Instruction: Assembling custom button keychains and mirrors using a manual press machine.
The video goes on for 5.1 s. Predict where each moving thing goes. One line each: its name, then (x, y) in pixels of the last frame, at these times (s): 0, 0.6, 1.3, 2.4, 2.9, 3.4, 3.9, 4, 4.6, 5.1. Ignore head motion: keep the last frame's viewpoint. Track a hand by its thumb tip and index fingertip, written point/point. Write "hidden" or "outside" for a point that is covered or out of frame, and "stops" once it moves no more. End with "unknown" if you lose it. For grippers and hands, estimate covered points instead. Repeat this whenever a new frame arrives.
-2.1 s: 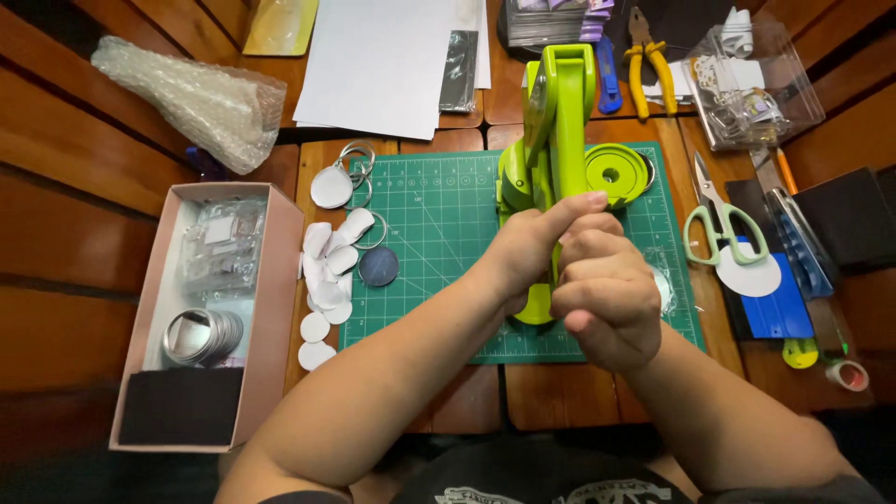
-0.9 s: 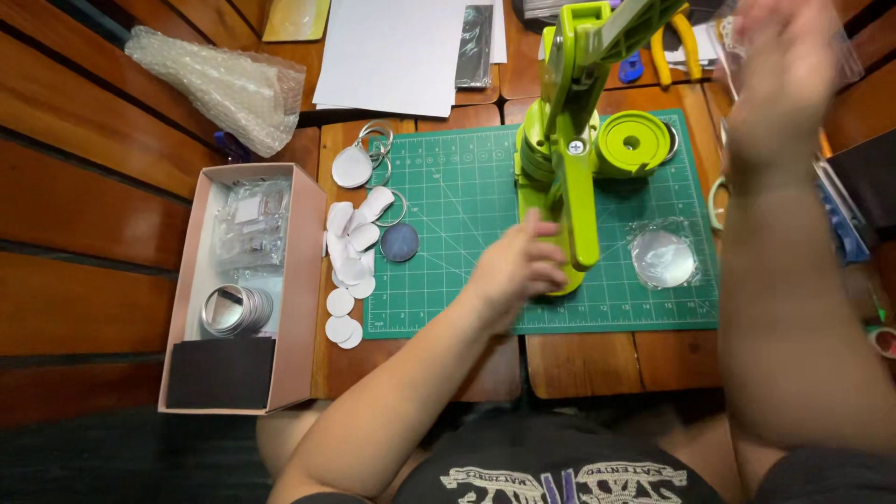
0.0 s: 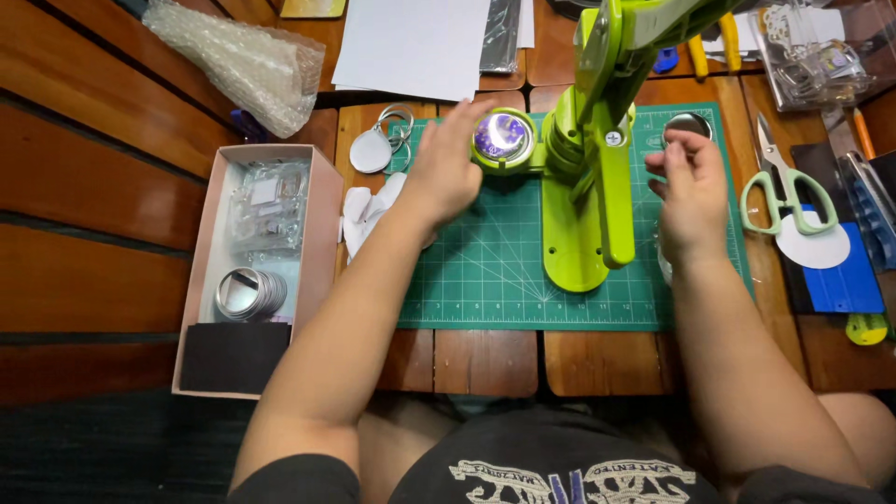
purple printed paper disc: (501, 136) (507, 140) (495, 146) (480, 242) (463, 255) (492, 238) (494, 230) (491, 229) (497, 237) (505, 233)
round metal button shell: hidden hidden hidden (480, 238) (465, 251) hidden hidden hidden hidden hidden
left hand: (461, 163)/(486, 104) (491, 148)/(505, 131) (484, 187)/(507, 126) (447, 229)/(482, 212) (424, 230)/(469, 253) (464, 227)/(476, 231) (474, 229)/(465, 229) (473, 227)/(463, 229) (479, 232)/(468, 230) (472, 228)/(477, 230)
right hand: (677, 147)/(672, 136) (664, 220)/(662, 207) (649, 257)/(645, 248) (538, 330)/(537, 320) (525, 300)/(524, 281) (508, 238)/(506, 233) (515, 225)/(520, 219) (513, 225)/(519, 220) (521, 234)/(529, 232) (536, 224)/(536, 225)

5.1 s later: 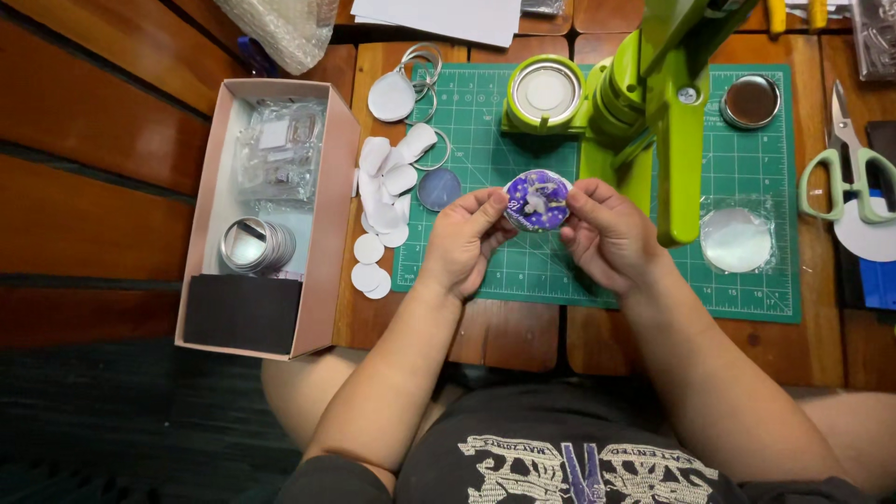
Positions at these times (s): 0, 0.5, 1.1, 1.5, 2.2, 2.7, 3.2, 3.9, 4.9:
purple printed paper disc: (538, 200) (537, 201) (539, 217) (555, 215) (494, 185) (481, 168) (492, 170) (534, 189) (542, 188)
round metal button shell: hidden hidden (536, 203) (564, 183) (568, 182) (567, 188) (584, 197) (578, 241) (576, 238)
left hand: (502, 192)/(507, 194) (512, 194)/(505, 195) (527, 202)/(510, 204) (548, 212)/(530, 213) (475, 176)/(452, 173) (454, 168)/(453, 176) (459, 175)/(460, 182) (499, 188)/(505, 195) (512, 187)/(514, 185)
right hand: (573, 192)/(571, 193) (569, 198)/(574, 197) (560, 201)/(543, 195) (574, 192)/(556, 183) (576, 195)/(589, 150) (588, 191)/(574, 162) (587, 200)/(566, 172) (568, 184)/(558, 195) (576, 184)/(566, 193)

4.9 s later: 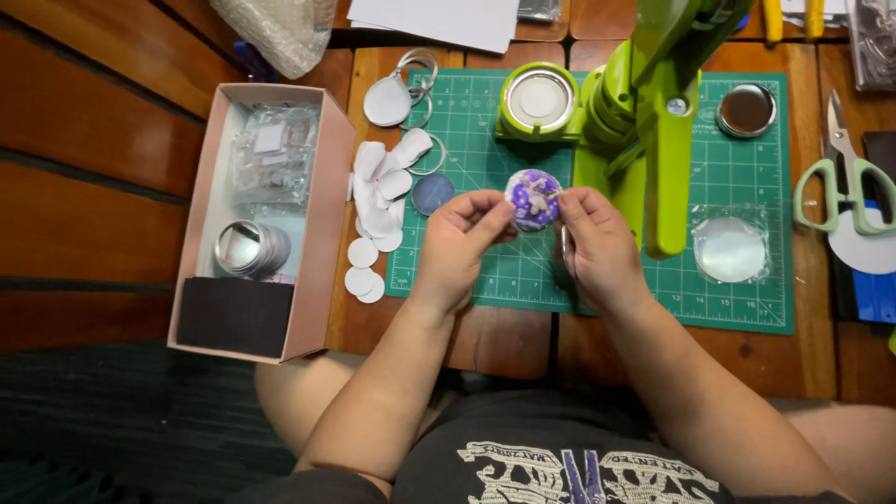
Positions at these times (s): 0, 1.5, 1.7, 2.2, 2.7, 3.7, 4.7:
green manual button press: (641, 118) (636, 125) (639, 124) (645, 122) (655, 120) (674, 115) (674, 115)
round metal button shell: (567, 249) (704, 231) (740, 199) (736, 104) stops
purple printed paper disc: hidden hidden hidden hidden hidden (868, 232) outside
left hand: (502, 198)/(505, 195) (527, 152)/(515, 54) (549, 152)/(546, 65) (614, 156)/(617, 68) (607, 158)/(603, 71) (580, 184)/(574, 142) (564, 179)/(559, 149)
right hand: (568, 196)/(557, 204) (730, 231)/(740, 202) (760, 208)/(773, 180) (759, 102)/(768, 78) (827, 131)/(857, 98) (843, 248)/(863, 247) outside

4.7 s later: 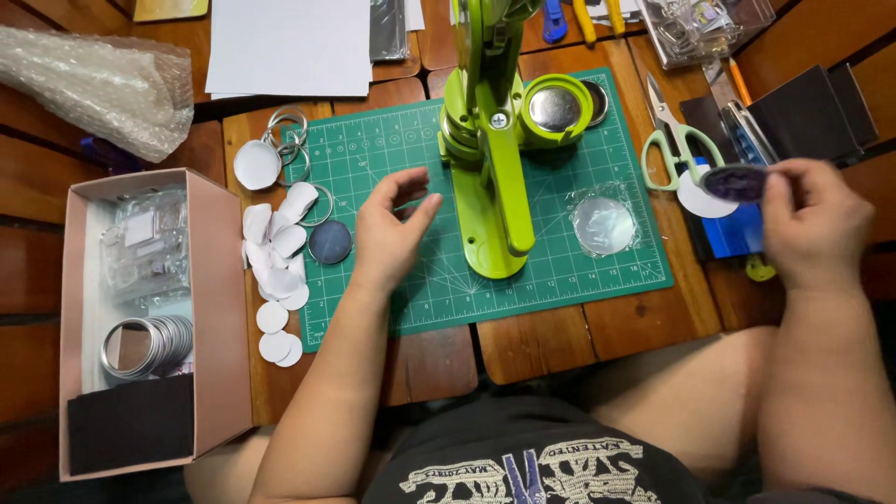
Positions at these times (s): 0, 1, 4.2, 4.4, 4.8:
purple printed paper disc: (736, 182) (576, 106) (557, 106) stops
left hand: (437, 199)/(426, 173) (534, 138)/(526, 137) outside outside (267, 496)/(259, 501)
right hand: (774, 180)/(768, 172) (611, 101)/(629, 81) (805, 98)/(791, 75) (779, 122)/(766, 100) unknown

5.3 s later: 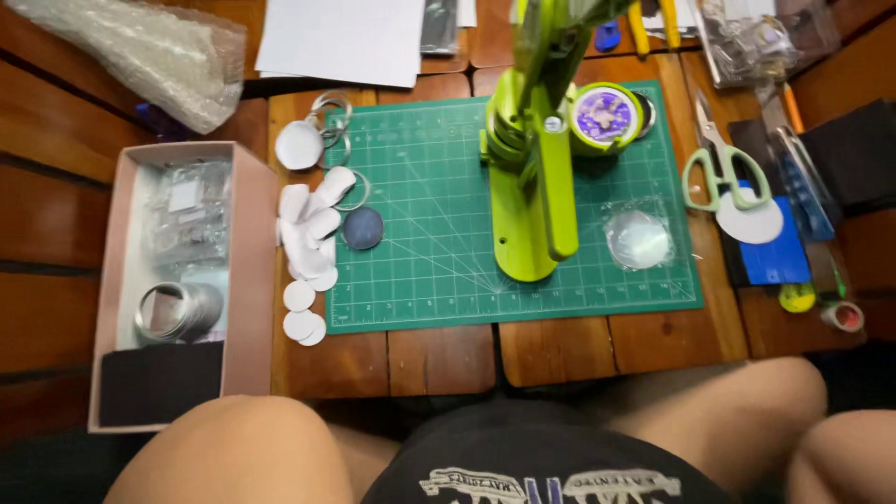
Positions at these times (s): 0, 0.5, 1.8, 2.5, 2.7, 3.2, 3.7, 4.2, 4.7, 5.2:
stack of clear film discs: (638, 238) (638, 238) (609, 220) (611, 232) (611, 232) (613, 227) (626, 248) (648, 252) (641, 249) (641, 249)
single clear film disc: hidden hidden hidden (643, 201) (645, 197) (654, 186) (740, 172) (619, 107) (595, 116) (596, 117)
right hand: (799, 173)/(799, 141) (668, 235)/(695, 210) (660, 210)/(650, 198) (628, 216)/(639, 209) (633, 214)/(638, 206) (638, 213)/(639, 198) (754, 165)/(757, 157) (637, 95)/(644, 88) (594, 116)/(612, 85) (637, 95)/(632, 95)

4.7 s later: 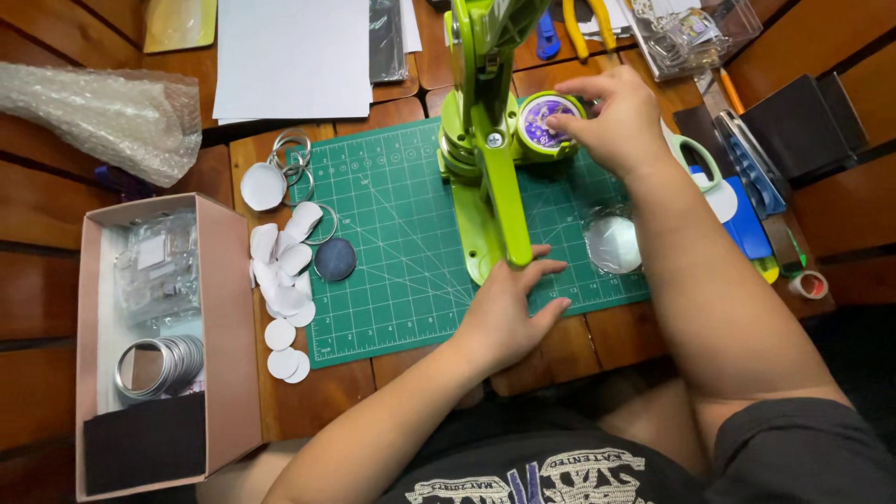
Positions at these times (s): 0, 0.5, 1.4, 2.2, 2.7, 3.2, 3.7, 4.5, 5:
green manual button press: (483, 150) (485, 150) (484, 148) (482, 143) (482, 144) (413, 156) (424, 161) (421, 120) (448, 115)
left hand: (567, 302)/(564, 266) (516, 276)/(509, 244) (487, 266)/(480, 241) (481, 175)/(454, 77) (474, 166)/(450, 85) (463, 173)/(460, 168) (482, 178)/(525, 182) (534, 106)/(573, 155) (539, 147)/(537, 184)
right hand: (549, 121)/(562, 89) (586, 97)/(582, 97) (517, 108)/(504, 109) unknown

